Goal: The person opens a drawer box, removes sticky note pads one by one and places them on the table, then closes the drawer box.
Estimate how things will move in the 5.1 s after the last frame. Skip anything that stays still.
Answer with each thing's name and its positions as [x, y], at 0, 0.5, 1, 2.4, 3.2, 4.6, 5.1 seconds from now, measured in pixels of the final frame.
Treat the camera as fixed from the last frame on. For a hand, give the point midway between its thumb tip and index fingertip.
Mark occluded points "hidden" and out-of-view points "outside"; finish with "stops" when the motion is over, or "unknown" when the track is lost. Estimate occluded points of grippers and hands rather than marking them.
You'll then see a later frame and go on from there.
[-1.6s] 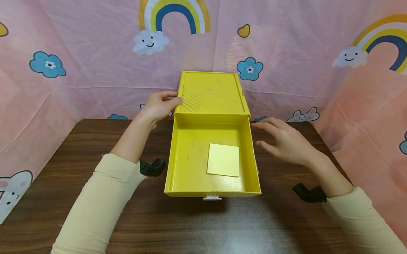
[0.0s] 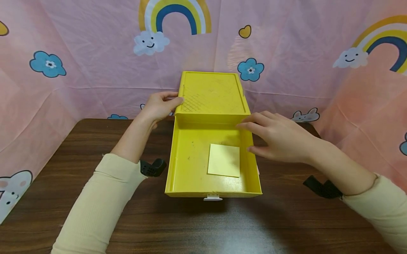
right hand: [237, 139] [229, 148] [216, 153] [200, 164] [200, 165] [202, 163] [198, 163]

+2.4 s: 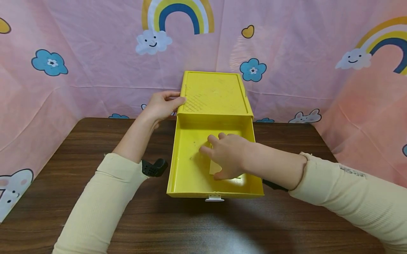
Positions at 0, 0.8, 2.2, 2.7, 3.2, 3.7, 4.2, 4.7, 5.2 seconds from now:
yellow sticky note pad: [225, 160] [225, 160] [224, 160] [220, 159] [221, 159] [220, 159] [221, 159] [221, 158] [220, 151]

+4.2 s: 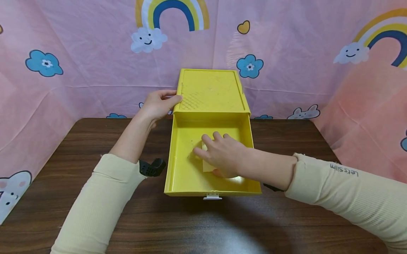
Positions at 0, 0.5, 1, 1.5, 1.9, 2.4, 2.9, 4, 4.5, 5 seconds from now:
yellow sticky note pad: [218, 157] [218, 156] [217, 149] [222, 142] [232, 132] [248, 121] [263, 122] [273, 140] [272, 150] [271, 158]
right hand: [199, 163] [200, 162] [200, 155] [206, 148] [216, 140] [232, 129] [248, 129] [258, 145] [257, 154] [257, 160]

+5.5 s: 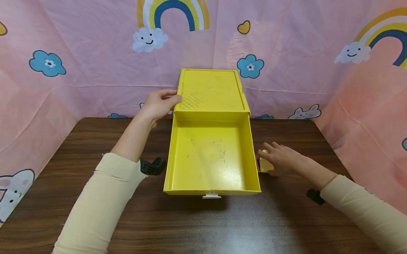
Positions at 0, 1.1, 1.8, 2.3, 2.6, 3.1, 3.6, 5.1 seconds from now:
right hand: [257, 166] [256, 169] [261, 163] [263, 164] [263, 164] [261, 163] [260, 163] [259, 154]

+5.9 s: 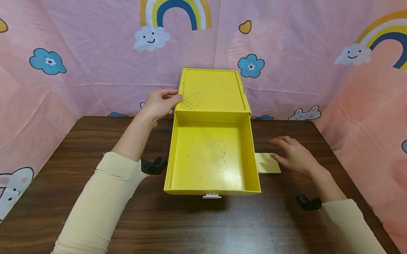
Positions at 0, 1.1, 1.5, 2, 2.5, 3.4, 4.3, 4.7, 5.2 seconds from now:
right hand: [264, 149] [261, 143] [260, 143] [253, 148] [241, 161] [212, 192] [202, 200] stops

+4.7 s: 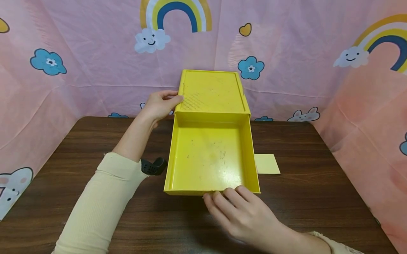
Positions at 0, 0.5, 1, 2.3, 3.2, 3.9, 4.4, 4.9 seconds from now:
yellow plastic drawer with white handle: [212, 153] [212, 154] [212, 153] [213, 140] [213, 132] [214, 126] [213, 123] [213, 120]
right hand: [205, 198] [202, 198] [203, 196] [207, 168] [204, 150] [205, 137] [205, 130] [205, 124]

